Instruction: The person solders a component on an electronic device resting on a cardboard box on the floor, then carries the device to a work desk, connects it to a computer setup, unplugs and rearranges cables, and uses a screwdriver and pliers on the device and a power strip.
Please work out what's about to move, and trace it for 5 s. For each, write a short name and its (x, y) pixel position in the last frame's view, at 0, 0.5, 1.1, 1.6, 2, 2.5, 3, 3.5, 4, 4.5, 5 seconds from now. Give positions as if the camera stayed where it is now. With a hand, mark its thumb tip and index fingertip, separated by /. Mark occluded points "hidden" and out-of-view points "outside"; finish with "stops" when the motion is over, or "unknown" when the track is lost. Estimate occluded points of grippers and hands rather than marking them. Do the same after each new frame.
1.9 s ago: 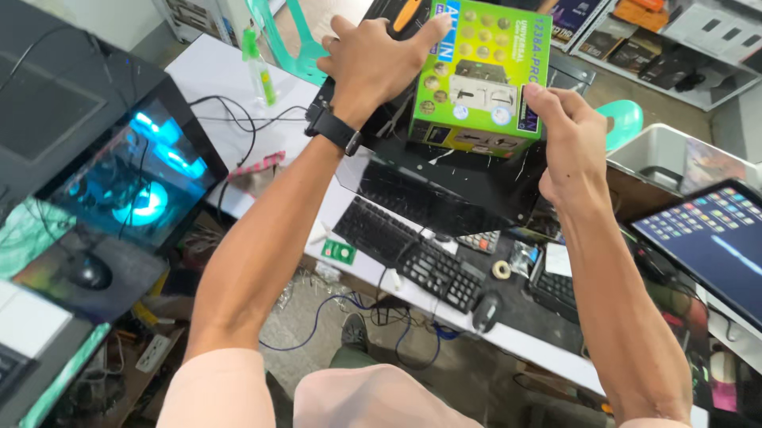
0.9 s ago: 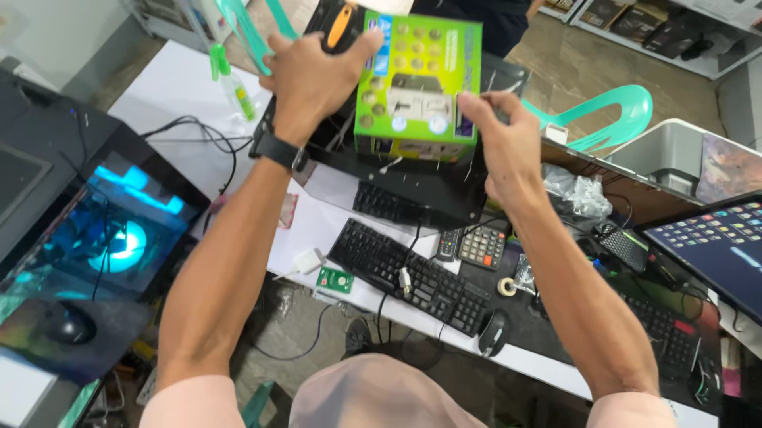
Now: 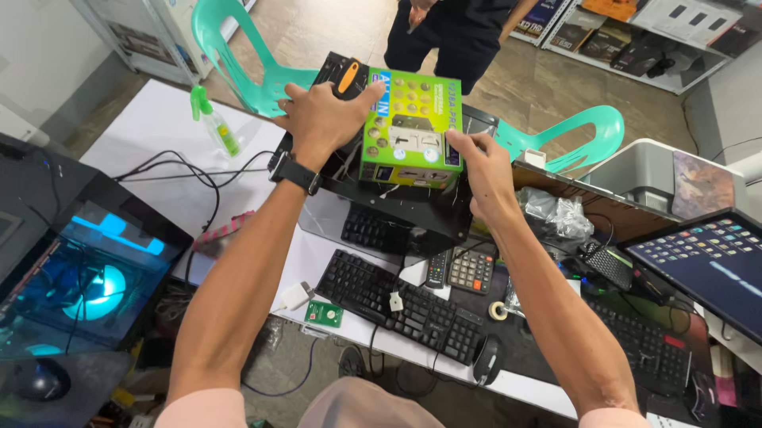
green cardboard product box: (412, 126) (404, 117) (416, 123) (423, 122) (413, 118) (393, 119) (396, 125) stops
black coin-slot machine case: (387, 200) (388, 197) (399, 201) (400, 189) (394, 188) (382, 192) (379, 202) (373, 202) stops
orange and black screwdriver: (348, 78) (339, 81) (347, 92) (317, 79) (309, 91) (297, 86) (301, 87) (304, 86) (306, 71) (300, 79) (252, 128)
black cord with white plug adapter: (396, 300) (396, 300) (396, 300) (396, 300) (401, 284) (399, 289) (435, 266) (495, 226) (501, 161) (405, 238) (376, 298)
left hand: (381, 92)/(329, 98) (370, 87)/(320, 99) (380, 95)/(328, 118) (357, 87)/(304, 101) (324, 104)/(289, 109) (315, 101)/(279, 107) (318, 104)/(283, 108) (315, 102)/(285, 106) (313, 83)/(294, 91) (312, 86)/(296, 104) (266, 135)/(264, 162)
right hand: (454, 135)/(452, 142) (447, 123)/(446, 128) (465, 117)/(460, 125) (462, 204)/(459, 206) (421, 238)/(418, 239) (415, 240)/(420, 240) (448, 206)/(442, 215) (488, 175)/(488, 180) (503, 80)/(493, 77) (357, 117)/(342, 77) (352, 168)/(348, 138)

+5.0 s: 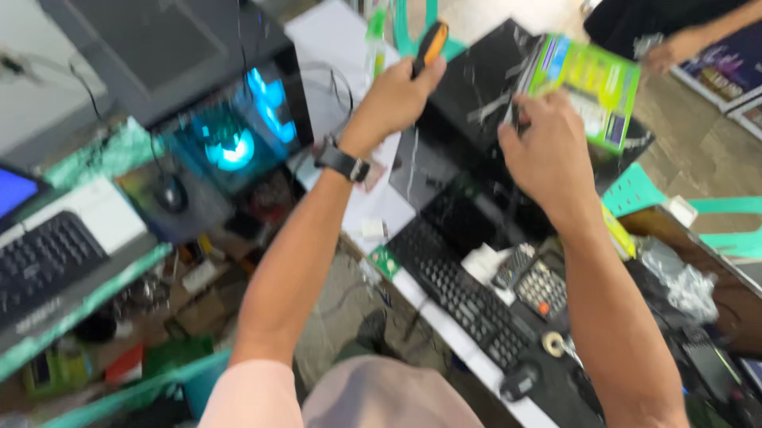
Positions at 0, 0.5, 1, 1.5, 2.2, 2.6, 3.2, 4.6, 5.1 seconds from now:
orange and black screwdriver: (430, 50) (473, 68) (512, 9) (507, 51) (538, 103) (530, 102) (524, 95) stops
black cord with white plug adapter: (500, 226) (462, 225) (440, 102) (462, 136) (523, 207) stops
left hand: (440, 60)/(420, 88) (491, 90)/(480, 89) (478, 30)/outside (450, 148)/(458, 140) (463, 204)/(488, 196) (471, 128)/(491, 114) (493, 155)/(509, 148) (502, 148)/(495, 159) (498, 152)/(505, 153)
right hand: (504, 122)/(515, 91) (485, 156)/(499, 124) (477, 38)/(482, 30) (481, 54)/(508, 45) (521, 119)/(541, 94) (504, 107)/(531, 90) (495, 96)/(520, 85) (496, 101)/(520, 83) (498, 87)/(523, 85)

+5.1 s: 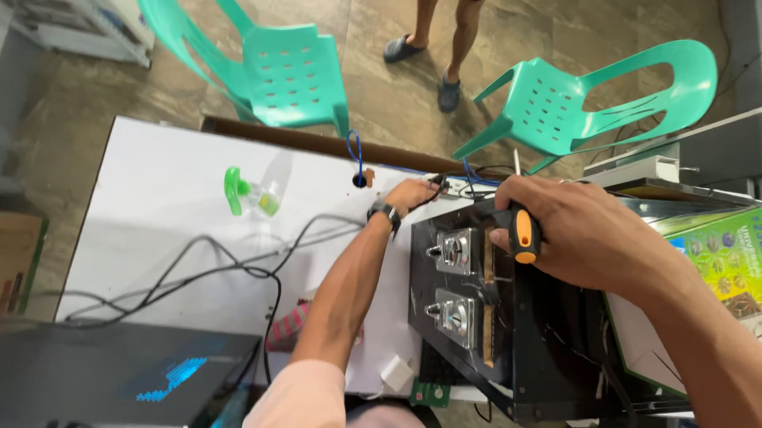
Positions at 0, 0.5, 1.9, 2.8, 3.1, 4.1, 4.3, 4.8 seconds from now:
orange and black screwdriver: (523, 231) (526, 169) (520, 197) (528, 151) (521, 118) (244, 162) (202, 180) (223, 248)
black power cable with black plug: (310, 241) (310, 241) (408, 211) (336, 239) (304, 245) (156, 244) (84, 201) (104, 156)
left hand: (453, 192)/(458, 185) (458, 161)/(453, 156) (462, 202)/(450, 198) (380, 219)/(383, 219) (350, 231)/(353, 226) (107, 191)/(144, 215) outside/(25, 181) outside
right hand: (486, 236)/(505, 205) (492, 172)/(508, 158) (516, 202)/(521, 202) (514, 174)/(533, 166) (503, 142)/(505, 129) (199, 181)/(222, 143) (214, 228)/(250, 181) (243, 248)/(219, 230)

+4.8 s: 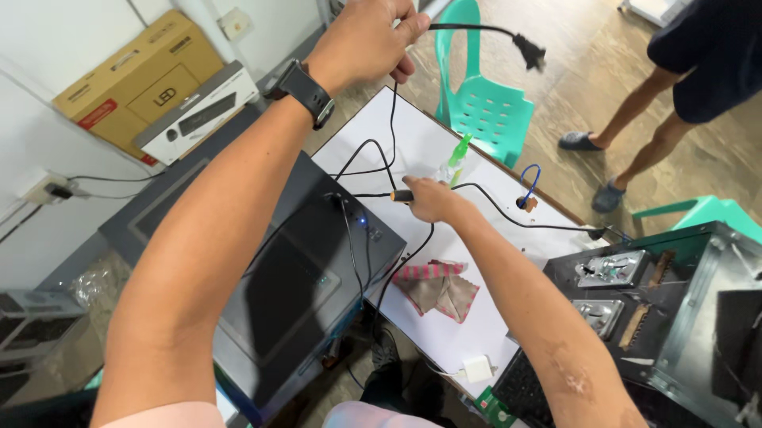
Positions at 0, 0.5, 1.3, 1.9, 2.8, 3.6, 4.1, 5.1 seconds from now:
orange and black screwdriver: (402, 195) (409, 217) (455, 202) (479, 191) (483, 183) (478, 188) (459, 188) (329, 141)
black power cable with black plug: (395, 95) (394, 135) (420, 184) (445, 185) (358, 142) (352, 158) (393, 124) hidden
left hand: (425, 18)/(409, 43) (449, 86)/(434, 86) (425, 173)/(431, 178) (417, 187)/(419, 182) (449, 188)/(443, 190) (455, 193)/(454, 194) (401, 70)/(394, 74) unknown
right hand: (416, 201)/(406, 183) (428, 220)/(416, 207) (439, 194)/(444, 185) (457, 190)/(463, 184) (467, 189)/(467, 185) (464, 200)/(459, 190) (448, 195)/(451, 189) (293, 159)/(284, 143)

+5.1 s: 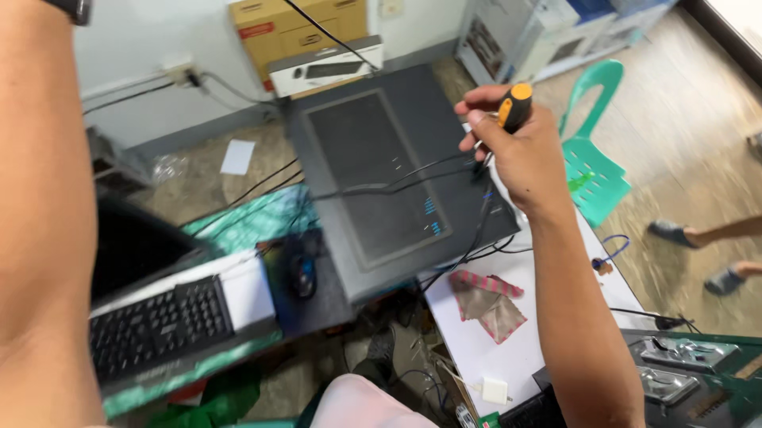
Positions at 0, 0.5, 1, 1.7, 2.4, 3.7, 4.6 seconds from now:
orange and black screwdriver: (512, 112) (500, 207) (402, 35) (431, 20) (454, 45) outside (429, 94)
black power cable with black plug: hidden hidden hidden (370, 38) (378, 13) (400, 89) (407, 104)
right hand: (474, 114)/(470, 98) (462, 209)/(454, 193) (371, 42)/outside (407, 20)/(406, 27) (428, 49)/(423, 51) outside (424, 102)/(434, 102)

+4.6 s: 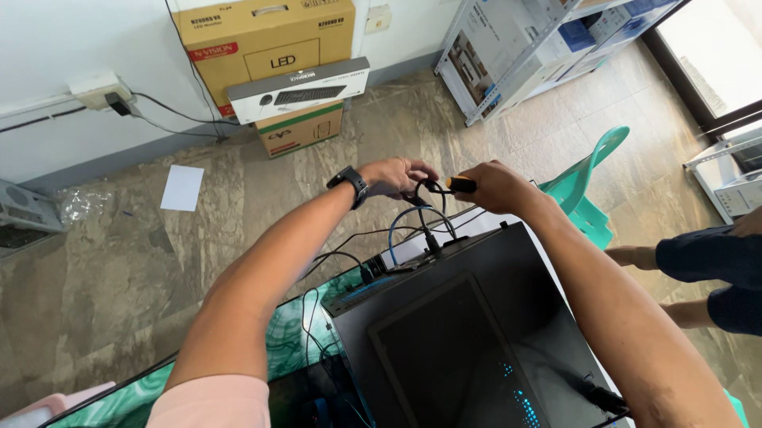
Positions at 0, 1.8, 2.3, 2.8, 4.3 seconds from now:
orange and black screwdriver: (461, 184) (443, 79) outside hidden outside
black power cable with black plug: (431, 190) hidden hidden outside (366, 374)
right hand: (456, 195)/(465, 192) (391, 89)/(381, 57) outside unknown

